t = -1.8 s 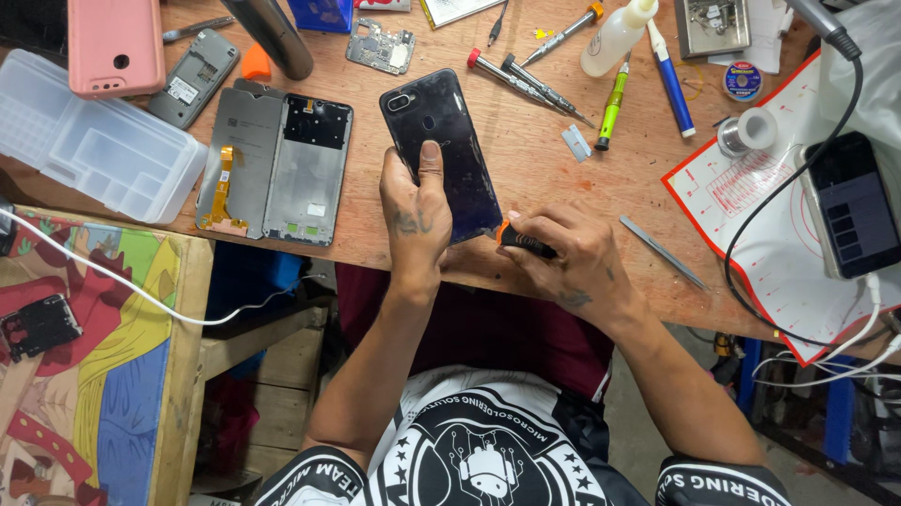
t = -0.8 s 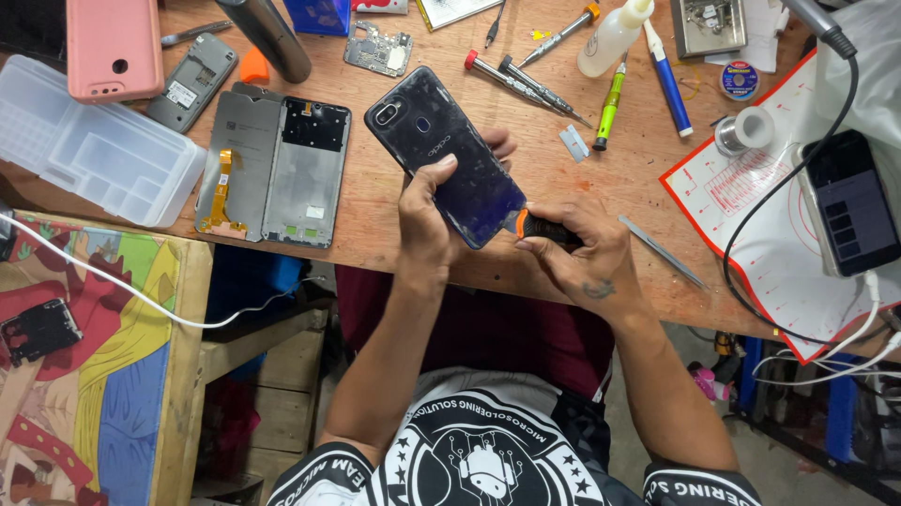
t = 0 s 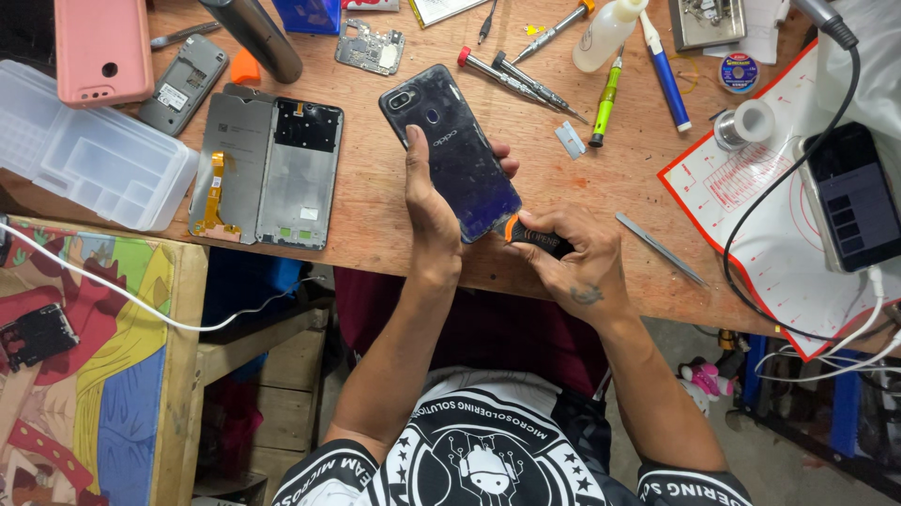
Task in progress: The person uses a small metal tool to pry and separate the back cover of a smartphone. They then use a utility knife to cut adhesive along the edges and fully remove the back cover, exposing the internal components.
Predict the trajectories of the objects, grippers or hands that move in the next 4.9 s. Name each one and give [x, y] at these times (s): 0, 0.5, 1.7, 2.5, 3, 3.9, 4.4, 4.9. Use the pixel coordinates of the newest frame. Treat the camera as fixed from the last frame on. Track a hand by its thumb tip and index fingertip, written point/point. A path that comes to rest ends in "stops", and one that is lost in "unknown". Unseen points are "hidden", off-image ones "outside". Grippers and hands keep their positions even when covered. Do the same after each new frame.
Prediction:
translucent squeeze bottle: [607, 35] [607, 35] [607, 35] [593, 84] [574, 147] [572, 150] [597, 33] [584, 36]
left hand: [405, 131]/[478, 135] [408, 128]/[479, 132] [407, 131]/[473, 124] [397, 137]/[472, 120] [394, 136]/[474, 128] stops
right hand: [509, 245]/[524, 215] [505, 246]/[525, 218] [505, 251]/[523, 212] [564, 103]/[588, 60] [571, 148]/[541, 138] [551, 157]/[539, 138] [565, 47]/[594, 6] [544, 221]/[574, 169]

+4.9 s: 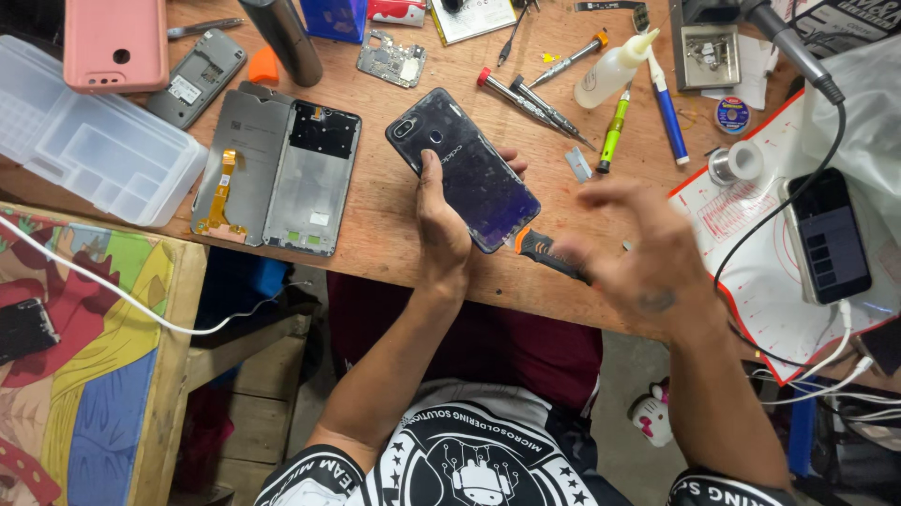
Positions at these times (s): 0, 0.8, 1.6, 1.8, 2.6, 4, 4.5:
black and orange opener pry tool: [552, 254] [553, 263] [545, 269] [540, 272] [528, 281] [519, 288] [518, 279]
left hand: [418, 149]/[493, 145] [426, 149]/[498, 149] [432, 148]/[504, 151] stops
right hand: [565, 244]/[598, 197] [532, 283]/[546, 250] [523, 287]/[540, 252] [516, 291]/[535, 254] [508, 298]/[527, 265] [493, 304]/[521, 290] [491, 293]/[518, 270]

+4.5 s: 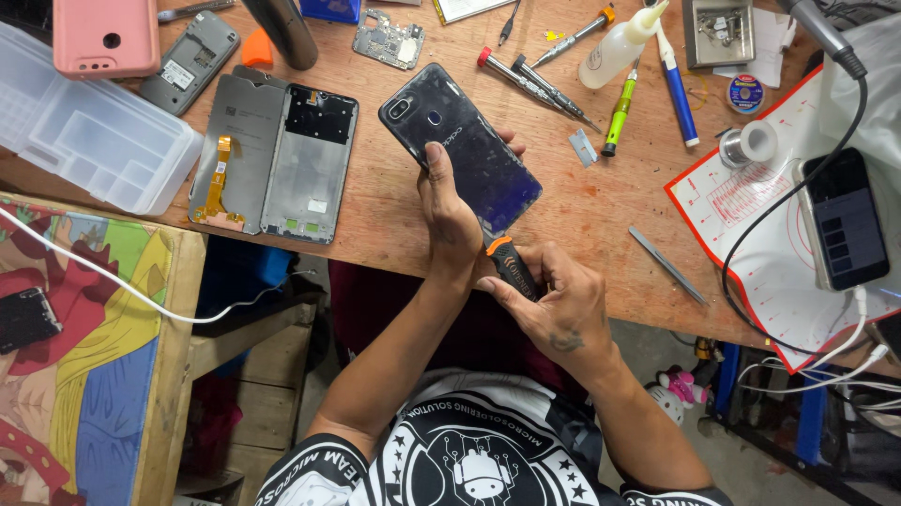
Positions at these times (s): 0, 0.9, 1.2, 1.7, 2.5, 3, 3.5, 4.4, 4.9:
dark purple Oppo smartphone: [460, 150] [493, 167] [496, 160] [495, 165] [533, 175] [505, 177] stops
black and orange opener pry tool: [514, 268] [599, 223] [586, 229] [585, 228] [544, 260] [640, 213] [635, 226] [554, 240] [542, 244]
left hand: [423, 140]/[494, 131] [454, 180]/[453, 152] [459, 179]/[458, 149] [458, 182]/[457, 154] [487, 184]/[497, 167] [457, 201]/[459, 165] [451, 201]/[450, 166] [459, 201]/[459, 167] [461, 202]/[464, 173]
right hand: [487, 283]/[514, 259] [565, 243]/[582, 202] [559, 242]/[581, 203] [555, 243]/[573, 203] [532, 277]/[529, 237] [609, 220]/[635, 183] [602, 231]/[627, 192] [528, 251]/[543, 218] [514, 259]/[529, 221]

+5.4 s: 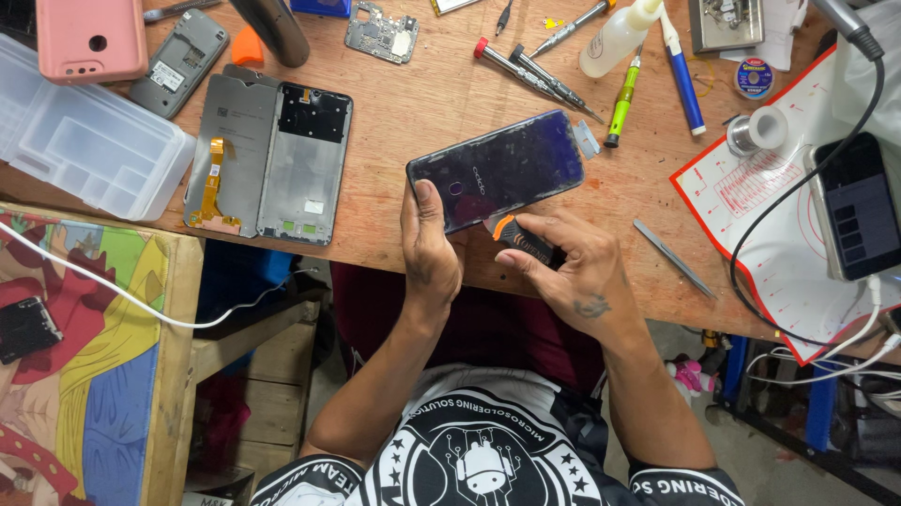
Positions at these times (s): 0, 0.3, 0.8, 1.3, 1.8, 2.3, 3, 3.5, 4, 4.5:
black and orange opener pry tool: [529, 243] [516, 248] [509, 252] [500, 256] [500, 251] [504, 251] [494, 255] [489, 249] [508, 258] [503, 265]
left hand: [417, 184]/[445, 153] [415, 179]/[448, 158] [417, 176]/[450, 156] [419, 184]/[443, 166] [424, 179]/[449, 167] [436, 177]/[463, 166] [432, 178]/[460, 171] [420, 182]/[447, 163] [401, 173]/[445, 152] [393, 181]/[437, 160]
right hand: [500, 260]/[516, 219] [486, 264]/[503, 222] [481, 267]/[495, 225] [469, 271]/[487, 228] [473, 269]/[487, 226] [477, 269]/[491, 226] [468, 269]/[482, 230] [467, 268]/[480, 227] [486, 280]/[495, 233] [483, 278]/[480, 240]

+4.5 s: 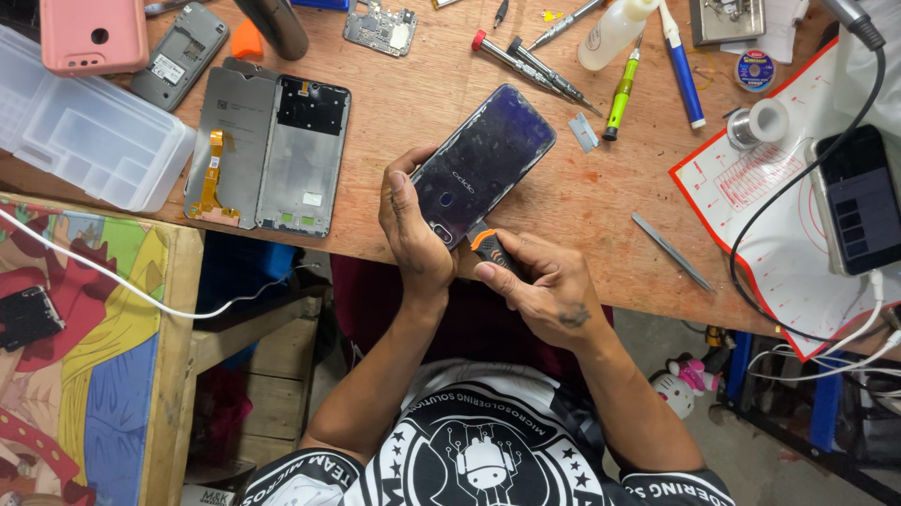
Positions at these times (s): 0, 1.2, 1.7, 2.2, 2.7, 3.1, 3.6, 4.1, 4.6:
dark purple Oppo smartphone: [483, 166] [499, 188] [498, 182] [495, 177] [489, 167] [487, 167] [482, 159] [488, 147] [493, 139]
black and orange opener pry tool: [501, 259] [509, 261] [509, 262] [505, 265] [506, 278] [510, 281] [502, 264] [546, 248] [542, 252]
left hand: [392, 175]/[436, 154] [414, 163]/[461, 158] [411, 159]/[462, 157] [404, 161]/[456, 158] [398, 164]/[449, 152] [396, 165]/[446, 153] [395, 170]/[432, 150] [458, 184]/[451, 116] [526, 175]/[462, 100]
right hand: [481, 272]/[479, 235] [498, 279]/[485, 249] [492, 277]/[480, 239] [487, 280]/[476, 243] [490, 271]/[474, 254] [496, 267]/[477, 255] [484, 273]/[483, 231] [524, 261]/[526, 217] [521, 267]/[520, 218]

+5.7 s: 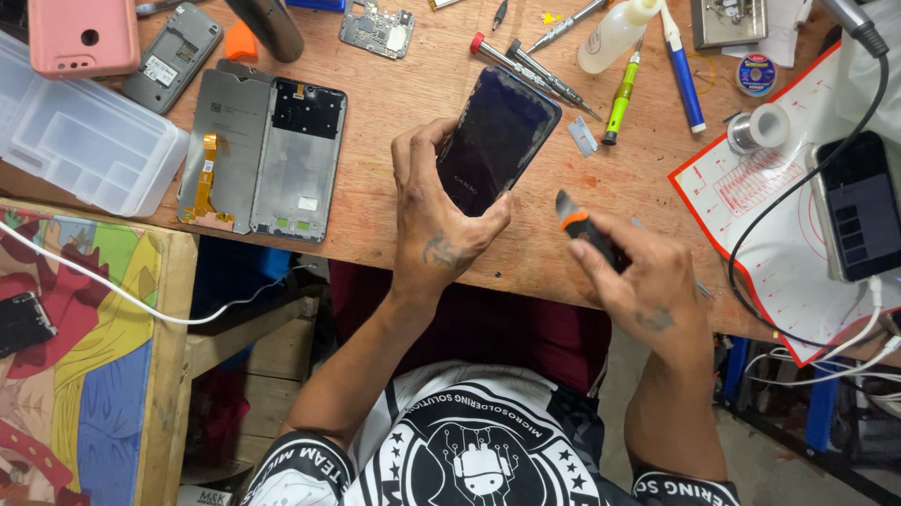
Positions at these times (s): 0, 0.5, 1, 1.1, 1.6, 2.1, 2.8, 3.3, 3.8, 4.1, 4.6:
dark purple Oppo smartphone: [497, 143] [526, 168] [549, 178] [553, 177] [560, 183] [559, 184] [562, 191] [561, 195] [572, 192] [570, 194] [556, 202]
black and orange opener pry tool: [597, 240] [593, 200] hidden hidden hidden hidden hidden hidden hidden hidden hidden
left hand: [507, 194]/[453, 120] [516, 218]/[492, 136] [538, 236]/[523, 145] [538, 238]/[523, 149] [539, 237]/[522, 144] [531, 244]/[522, 140] [527, 247]/[514, 140] [527, 251]/[532, 138] [550, 280]/[551, 146] [540, 269]/[540, 153] [546, 269]/[533, 156]
right hand: [576, 249]/[585, 216] [564, 208]/[595, 129] [555, 219]/[561, 118] [557, 220]/[569, 114] [563, 223]/[584, 107] [548, 252]/[601, 113] [540, 253]/[609, 123] [547, 260]/[608, 129] [571, 256]/[617, 117] [560, 258]/[612, 123] [539, 262]/[594, 147]

